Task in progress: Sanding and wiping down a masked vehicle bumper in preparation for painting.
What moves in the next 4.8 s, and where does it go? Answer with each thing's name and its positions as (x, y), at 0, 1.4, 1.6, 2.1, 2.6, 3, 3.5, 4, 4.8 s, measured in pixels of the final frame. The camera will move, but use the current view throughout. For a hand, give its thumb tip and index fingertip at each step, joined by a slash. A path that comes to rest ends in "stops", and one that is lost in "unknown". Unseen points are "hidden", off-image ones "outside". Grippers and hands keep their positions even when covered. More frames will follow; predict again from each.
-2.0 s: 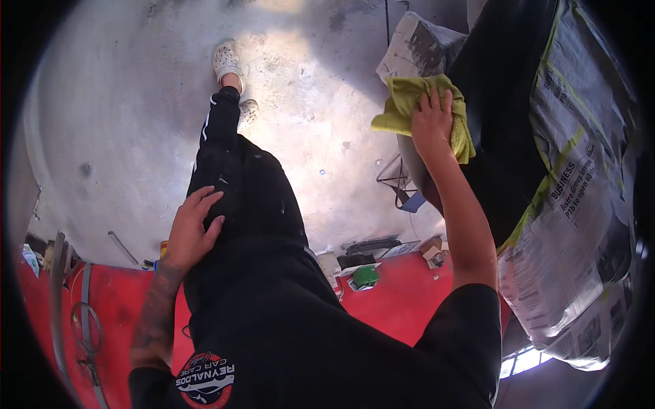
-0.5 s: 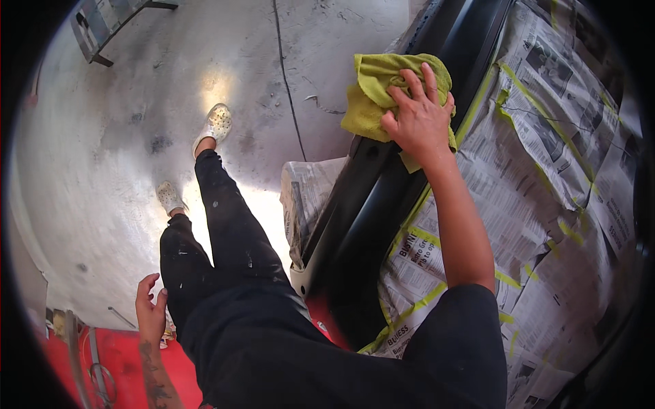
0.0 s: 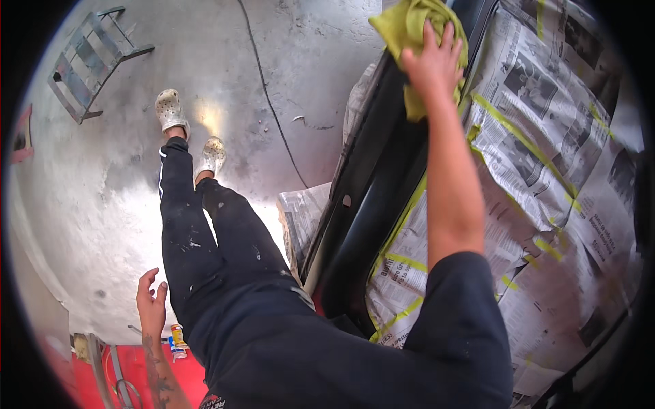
yellow-green cloth: (420, 46) outside outside outside outside outside outside hidden outside
left hand: (162, 284)/(156, 269) (117, 29)/(118, 34) outside unknown
right hand: (403, 53)/(425, 28) outside outside outside outside outside outside unknown

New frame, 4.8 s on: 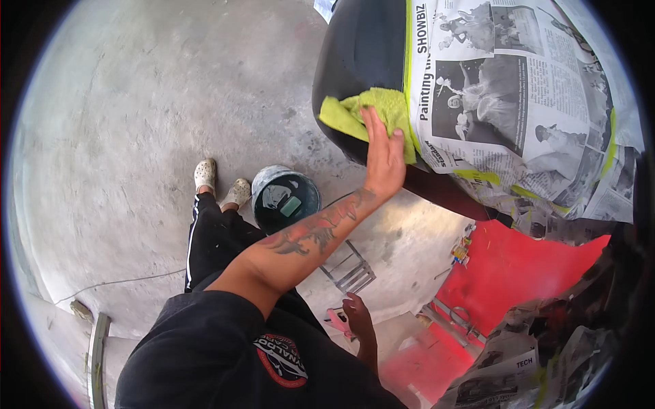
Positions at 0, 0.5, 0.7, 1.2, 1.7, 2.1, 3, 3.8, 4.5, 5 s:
yellow-green cloth: (370, 118) (347, 123) (350, 124) (405, 168) (366, 161) (354, 162) (322, 94) (335, 11) (329, 16) (356, 56)
left hand: (400, 130)/(373, 105) (343, 112)/(333, 92) (368, 121)/(350, 107) (406, 167)/(391, 152) (358, 147)/(343, 144) (321, 133)/(340, 124) (325, 81)/(332, 84) (345, 7)/(346, 8) (357, 9)/(353, 9) (391, 82)/(402, 46)
right hand: (344, 300)/(348, 290) (357, 310)/(359, 304) (345, 319)/(347, 312) (350, 320)/(352, 313) (355, 316)/(357, 310) (368, 330)/(368, 324) (397, 319)/(397, 310) (373, 316)/(371, 317) (356, 318)/(355, 313) (350, 291)/(349, 287)

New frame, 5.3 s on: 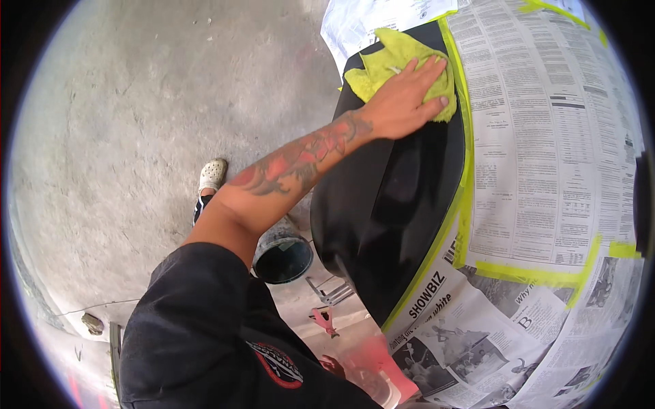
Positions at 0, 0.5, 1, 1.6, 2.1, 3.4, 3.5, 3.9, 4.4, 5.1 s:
yellow-green cloth: (401, 74) (338, 101) (308, 246) (190, 161) (203, 145) (185, 185) (192, 188) (205, 146) (230, 109) (207, 75)
yellow-backed sandpaper sheet: hidden hidden hidden hidden (280, 251) (279, 241) (279, 251) (274, 272) (272, 216) (328, 226)
left hand: (443, 101)/(436, 59) (351, 80)/(358, 90) (313, 249)/(318, 225) (190, 159)/(199, 141) (192, 144)/(201, 127) (185, 173)/(189, 162) (189, 171)/(193, 161) (224, 132)/(226, 128) (249, 93)/(250, 106) (222, 58)/(225, 66)
right hand: (322, 360)/(322, 353) (293, 335)/(292, 329) (270, 267)/(278, 262) (260, 220)/(264, 213) (281, 257)/(289, 253) (285, 247)/(293, 247) (285, 255)/(295, 255) (279, 272)/(282, 276) (278, 230)/(281, 221) (335, 185)/(338, 215)

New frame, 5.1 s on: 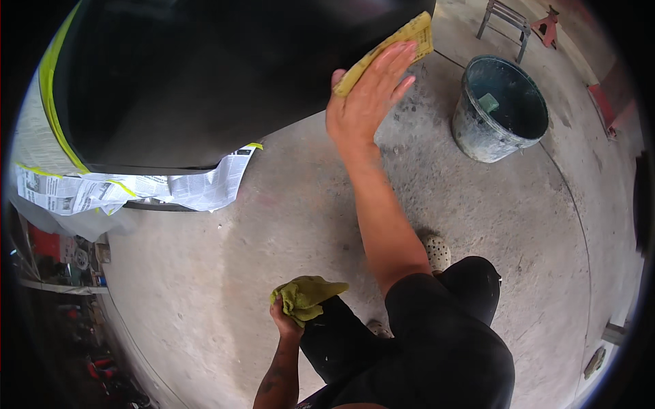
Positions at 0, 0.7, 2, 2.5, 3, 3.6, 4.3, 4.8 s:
yellow-green cloth: (305, 297) (315, 286) hidden (312, 293) (311, 294) (311, 293) (307, 292) (314, 283)
yellow-backed sandpaper sheet: (384, 53) (360, 50) (341, 79) (380, 69) (371, 77) (313, 92) (396, 68) (335, 57)
left hand: (279, 289)/(292, 279) (291, 279)/(300, 271) unknown
right hand: (314, 86)/(345, 50) (305, 87)/(336, 45) (311, 104)/(328, 62) (342, 87)/(371, 46) (332, 94)/(352, 48) (303, 115)/(308, 74) (334, 71)/(400, 52) (290, 87)/(310, 44)

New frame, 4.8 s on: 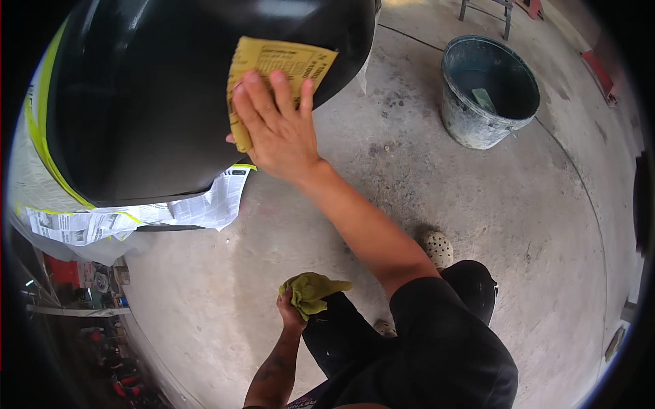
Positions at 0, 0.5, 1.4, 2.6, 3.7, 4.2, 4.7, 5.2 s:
yellow-backed sandpaper sheet: (274, 82) (220, 103) outside (361, 18) (342, 79) (349, 44) (300, 46) (212, 95)
right hand: (241, 119)/(244, 78) (209, 139)/(190, 103) unknown

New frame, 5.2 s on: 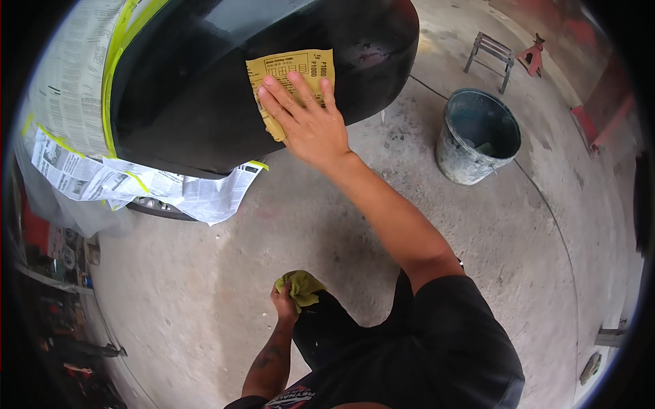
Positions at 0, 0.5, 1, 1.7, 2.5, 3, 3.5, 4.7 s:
yellow-backed sandpaper sheet: (291, 87) outside (378, 0) (411, 5) (412, 37) (417, 71) (391, 86) (356, 109)
right hand: (284, 108)/(270, 76) (301, 14)/outside outside outside (400, 44)/(409, 34) (410, 68)/(402, 64) (362, 83)/(401, 80) (343, 130)/(331, 103)

